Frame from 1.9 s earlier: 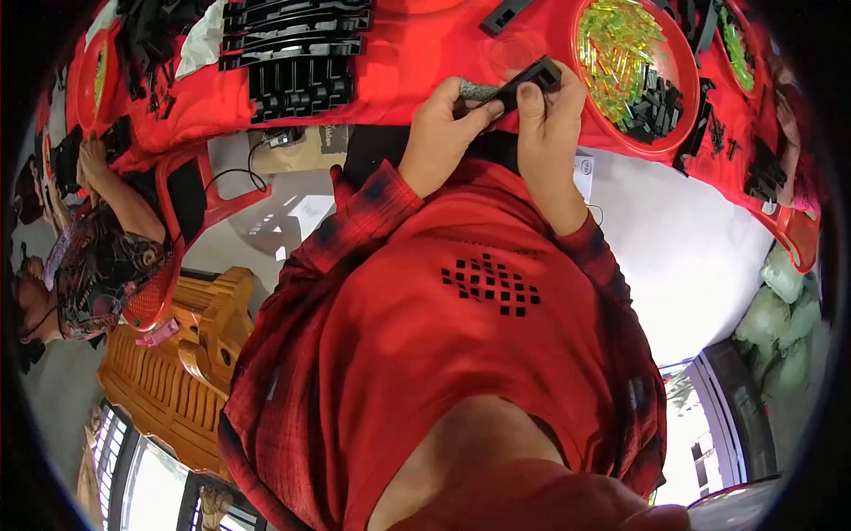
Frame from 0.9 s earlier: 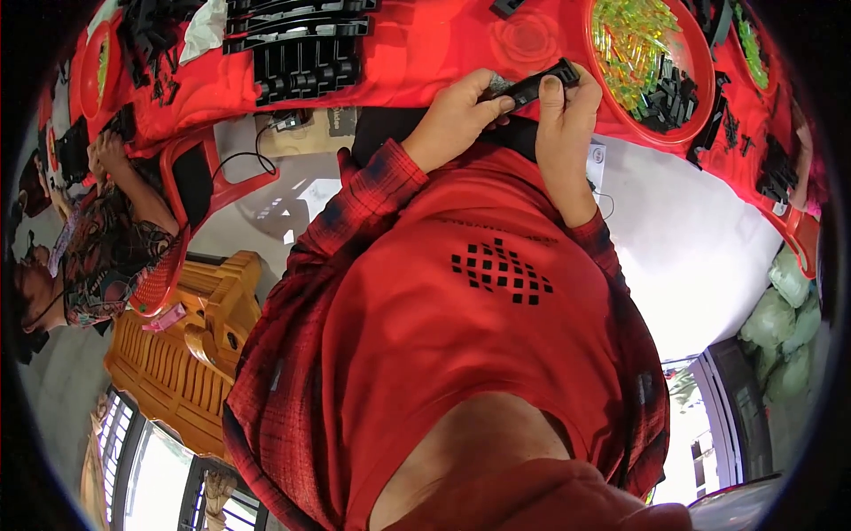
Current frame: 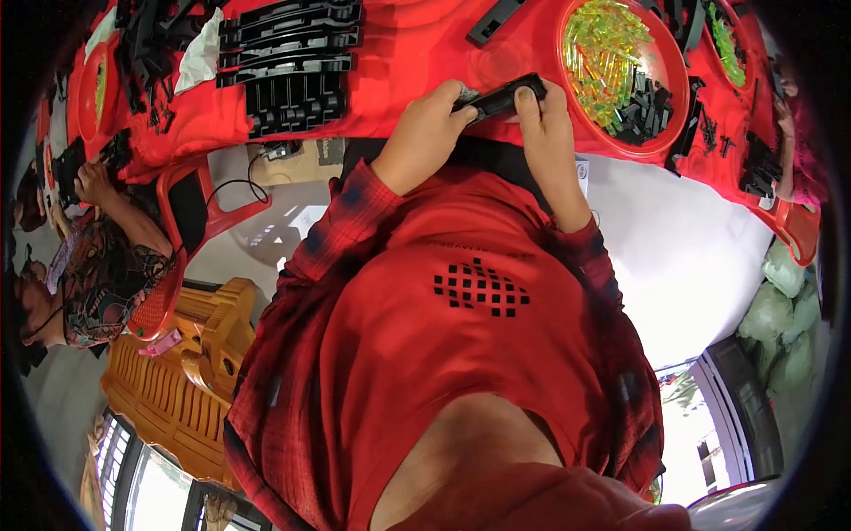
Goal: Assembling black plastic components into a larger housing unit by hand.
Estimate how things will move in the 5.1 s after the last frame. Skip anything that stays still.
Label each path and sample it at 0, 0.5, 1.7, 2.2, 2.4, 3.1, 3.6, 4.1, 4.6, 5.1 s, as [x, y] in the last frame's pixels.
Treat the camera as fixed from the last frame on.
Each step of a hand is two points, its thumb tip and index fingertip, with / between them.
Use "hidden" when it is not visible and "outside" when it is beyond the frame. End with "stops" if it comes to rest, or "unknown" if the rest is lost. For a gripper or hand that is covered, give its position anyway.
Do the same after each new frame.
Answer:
long black plastic housing: [476, 109] [476, 100] [479, 98] [478, 99] [479, 100] [475, 97] [473, 106] [479, 111] [485, 100] [456, 88]
small yellow-green vial: hidden hidden [511, 93] [504, 97] [503, 98] [509, 94] [509, 86] [502, 81] [518, 70] [599, 99]
left hand: [473, 112]/[462, 107] [479, 99]/[470, 88] [484, 95]/[472, 82] [484, 95]/[471, 83] [484, 95]/[471, 83] [478, 96]/[465, 84] [442, 119]/[436, 107] [450, 121]/[441, 110] [470, 123]/[492, 114] [507, 147]/[517, 136]
right hand: [517, 92]/[524, 84] [607, 42]/[608, 19] [514, 99]/[513, 85] [506, 106]/[505, 90] [505, 108]/[505, 92] [508, 101]/[507, 89] [511, 90]/[513, 79] [510, 83]/[508, 73] [536, 72]/[527, 64] [617, 101]/[611, 91]

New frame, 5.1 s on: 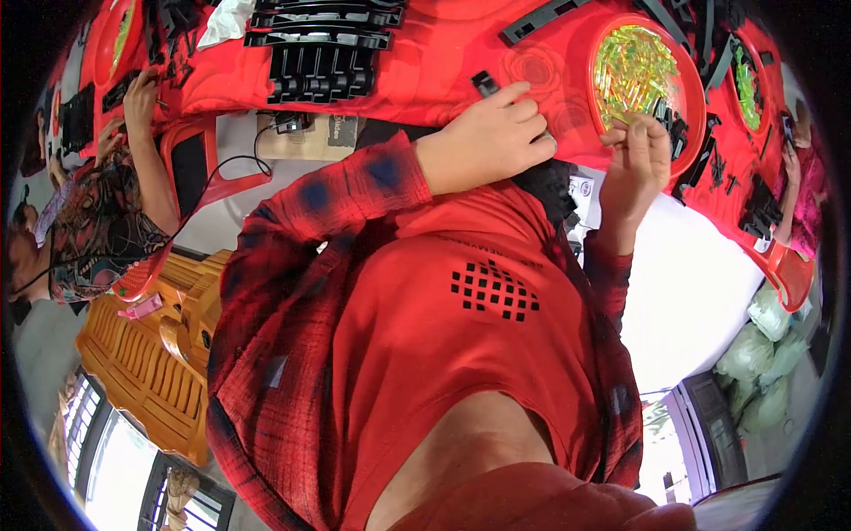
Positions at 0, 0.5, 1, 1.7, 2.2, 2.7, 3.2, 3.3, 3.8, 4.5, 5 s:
long black plastic housing: [487, 86] [511, 95] [500, 99] [501, 101] [500, 98] [500, 101] [501, 100] [499, 97] [518, 106] [504, 154] [500, 131]
small yellow-green vial: [622, 119] [552, 97] [534, 91] [532, 93] [535, 91] [535, 93] [534, 91] [553, 86] hidden hidden hidden
left hand: [527, 151]/[538, 143] [507, 116]/[503, 85] [494, 117]/[481, 91] [495, 117]/[481, 93] [496, 117]/[480, 91] [497, 117]/[479, 93] [497, 115]/[481, 91] [498, 114]/[481, 89] [504, 132]/[493, 100] [488, 139]/[516, 156] [493, 136]/[507, 127]
right hand: [639, 124]/[634, 114] [554, 104]/[557, 92] [533, 97]/[538, 87] [533, 94]/[536, 87] [533, 95]/[538, 87] [532, 94]/[538, 88] [532, 94]/[537, 86] [550, 91]/[557, 82] [628, 87]/[636, 75] [563, 119]/[578, 99] [498, 158]/[515, 118]

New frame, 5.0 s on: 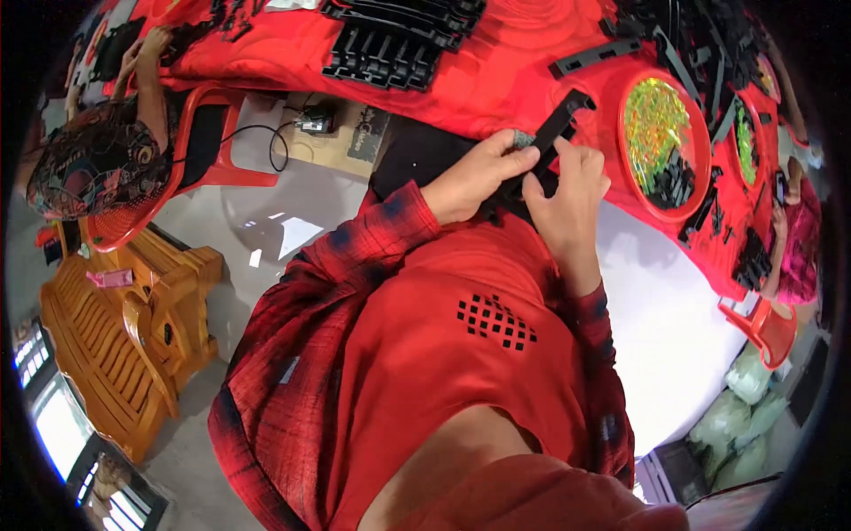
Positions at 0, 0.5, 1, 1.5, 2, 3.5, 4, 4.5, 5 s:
long black plastic housing: [540, 150] [542, 144] [546, 144] [545, 148] [547, 150] [539, 129] [548, 140] [552, 144] [555, 148]
left hand: [534, 152]/[545, 149] [539, 150]/[541, 149] [536, 154]/[543, 148] [535, 155]/[539, 151] [538, 156]/[540, 151] [511, 110]/[546, 127] [532, 137]/[543, 133] [538, 149]/[546, 138] [541, 148]/[547, 141]
right hand: [533, 177]/[557, 138] [532, 177]/[556, 140] [533, 176]/[556, 145] [530, 177]/[556, 149] [532, 178]/[557, 151] [568, 171]/[577, 149] [535, 169]/[568, 125] [536, 169]/[565, 133] [539, 174]/[568, 143]

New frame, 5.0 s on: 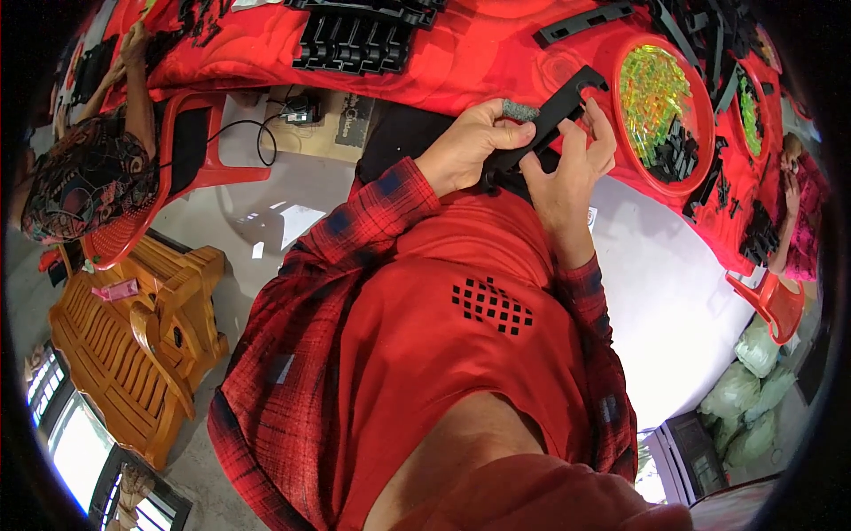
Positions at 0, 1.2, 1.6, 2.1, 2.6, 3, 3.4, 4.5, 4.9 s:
long black plastic housing: [545, 123] [537, 76] [519, 64] [516, 67] [532, 80] [543, 96] [526, 69] [495, 56] [507, 65]
left hand: [530, 124]/[537, 115] [525, 83]/[532, 76] [498, 58]/[533, 60] [496, 60]/[531, 66] [520, 91]/[535, 84] [531, 107]/[538, 98] [515, 88]/[519, 76] [480, 68]/[499, 56] [496, 80]/[510, 70]
right hand: [530, 151]/[559, 117] [534, 109]/[552, 68] [558, 111]/[564, 73] [555, 117]/[558, 83] [525, 118]/[545, 67] [528, 125]/[556, 90] [540, 123]/[569, 76] [500, 104]/[505, 45] [512, 106]/[522, 60]

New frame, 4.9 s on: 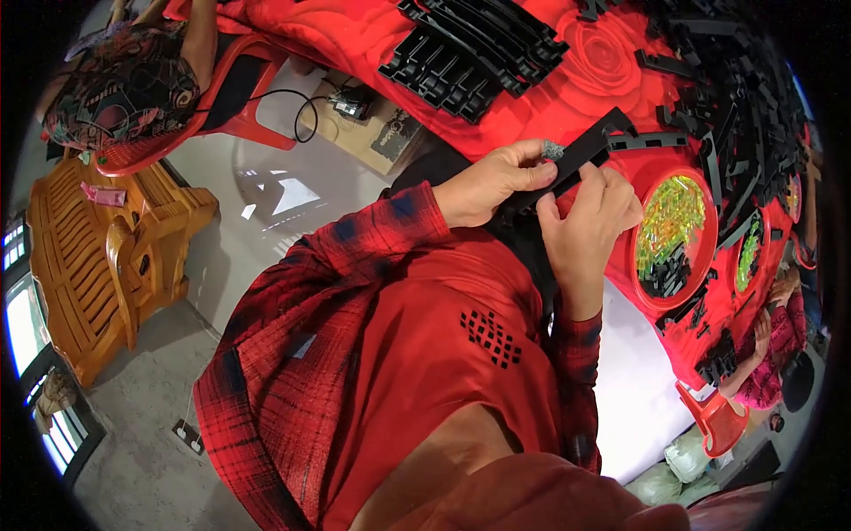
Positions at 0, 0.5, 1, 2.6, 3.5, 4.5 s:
long black plastic housing: [569, 161] [558, 158] [490, 94] [458, 53] stops
long black plastic housing: [646, 141] [646, 141] [646, 141] [646, 141] [618, 168] [583, 201]
left hand: [554, 168]/[567, 162] [542, 163]/[553, 154] [479, 102]/[499, 92] [546, 142]/[551, 119] [592, 167]/[597, 156] [554, 189]/[571, 192]
right hand: [555, 194]/[584, 162] [544, 202]/[584, 164] [499, 159]/[520, 121] [540, 153]/[554, 126] [559, 216]/[566, 196] [645, 227]/[653, 222]

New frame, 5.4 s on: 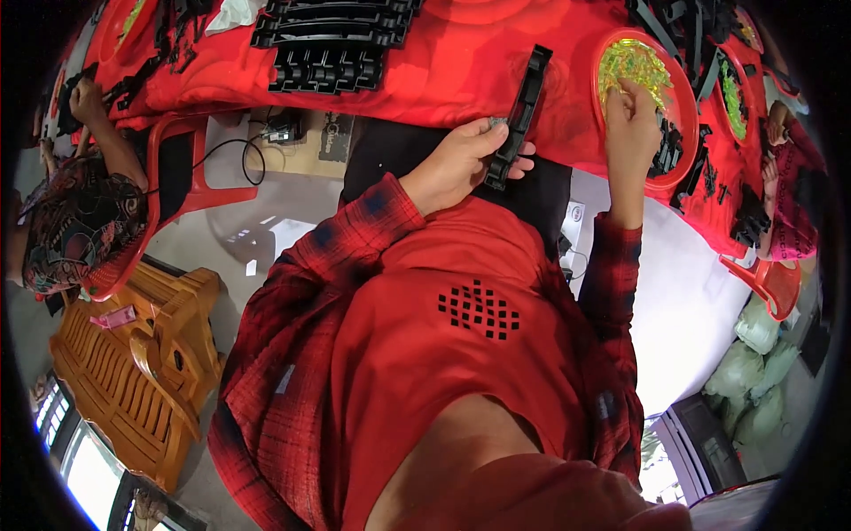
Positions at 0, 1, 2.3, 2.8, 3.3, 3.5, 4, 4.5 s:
long black plastic housing: [520, 117] [515, 122] [516, 122] [513, 120] [526, 113] [525, 113] [531, 115] [539, 109]
left hand: [500, 122]/[520, 133] [502, 131]/[519, 133] [506, 132]/[520, 132] [504, 129]/[518, 131] [511, 136]/[522, 113] [510, 139]/[523, 114] [517, 145]/[530, 120] [518, 147]/[531, 121]
right hand: [609, 90]/[618, 82] [523, 108]/[525, 101] [530, 111]/[529, 109] [521, 121]/[530, 101] [521, 121]/[535, 106] [518, 120]/[534, 106] [528, 118]/[531, 113] [526, 117]/[530, 125]

